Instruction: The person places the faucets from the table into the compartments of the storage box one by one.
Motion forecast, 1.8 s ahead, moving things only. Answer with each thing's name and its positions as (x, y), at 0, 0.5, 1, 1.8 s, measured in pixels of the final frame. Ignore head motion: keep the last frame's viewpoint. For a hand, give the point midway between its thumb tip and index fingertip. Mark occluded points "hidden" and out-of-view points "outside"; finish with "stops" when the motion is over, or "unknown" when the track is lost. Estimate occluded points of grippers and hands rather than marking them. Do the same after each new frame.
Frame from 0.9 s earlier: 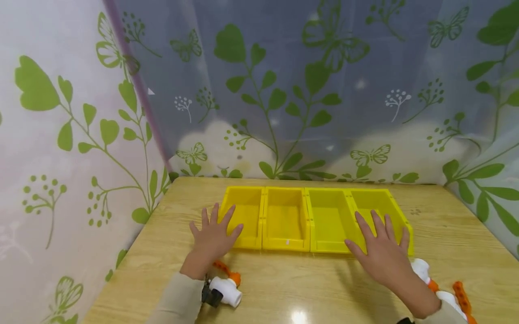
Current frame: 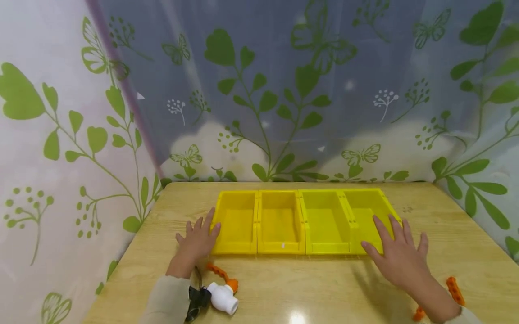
right hand: (363, 225) (371, 225) (387, 226) (398, 243)

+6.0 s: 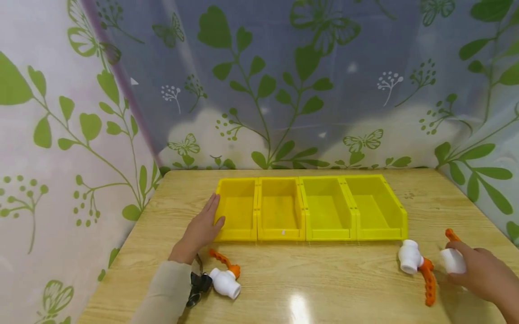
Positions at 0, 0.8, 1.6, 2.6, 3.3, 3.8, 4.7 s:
white plastic faucet valve with orange handle: (454, 259) (425, 225) (412, 215) (399, 212) (397, 213) (396, 213) (392, 211)
left hand: (224, 204) (223, 204) (223, 199) (227, 189) stops
right hand: (437, 260) (411, 224) (397, 215) (385, 212) (383, 212) stops

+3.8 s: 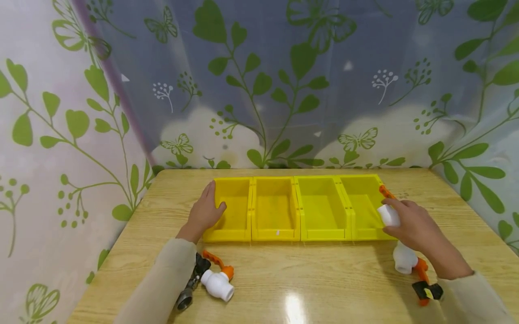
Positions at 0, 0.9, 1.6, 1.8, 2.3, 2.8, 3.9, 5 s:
white plastic faucet valve with orange handle: (390, 214) (387, 213) (382, 211) (381, 211) (379, 209) (378, 209) (376, 208) (372, 210)
right hand: (377, 214) (374, 212) (370, 210) (369, 208) (368, 208) (367, 207) (365, 207) (360, 209)

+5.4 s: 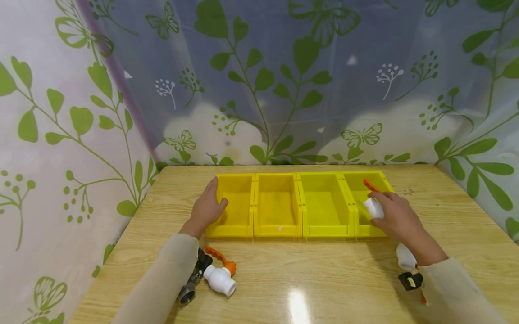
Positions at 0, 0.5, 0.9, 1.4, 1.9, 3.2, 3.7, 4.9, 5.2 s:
white plastic faucet valve with orange handle: (375, 207) (373, 206) (371, 206) (369, 206) (366, 207) (362, 207) (362, 207) (365, 205) (367, 210)
right hand: (363, 205) (361, 204) (361, 204) (360, 204) (357, 204) (354, 203) (352, 204) (356, 202) (357, 201)

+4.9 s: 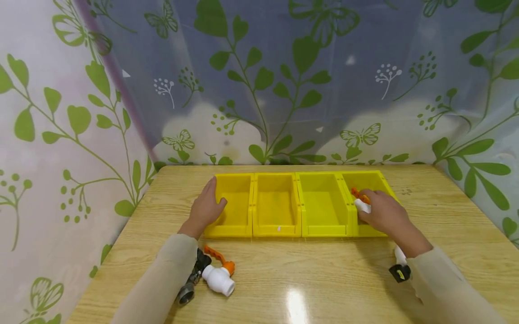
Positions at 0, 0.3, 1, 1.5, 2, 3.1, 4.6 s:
right hand: (355, 201) (356, 201) (377, 202) (393, 199) (399, 194) (385, 226) (387, 240)

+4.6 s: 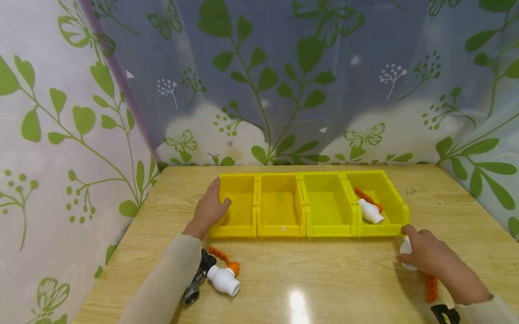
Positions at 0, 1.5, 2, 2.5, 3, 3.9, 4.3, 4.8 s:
white plastic faucet valve with orange handle: (410, 255) (411, 260) (409, 260) (407, 259) (406, 259) (384, 228) (375, 223) (367, 210)

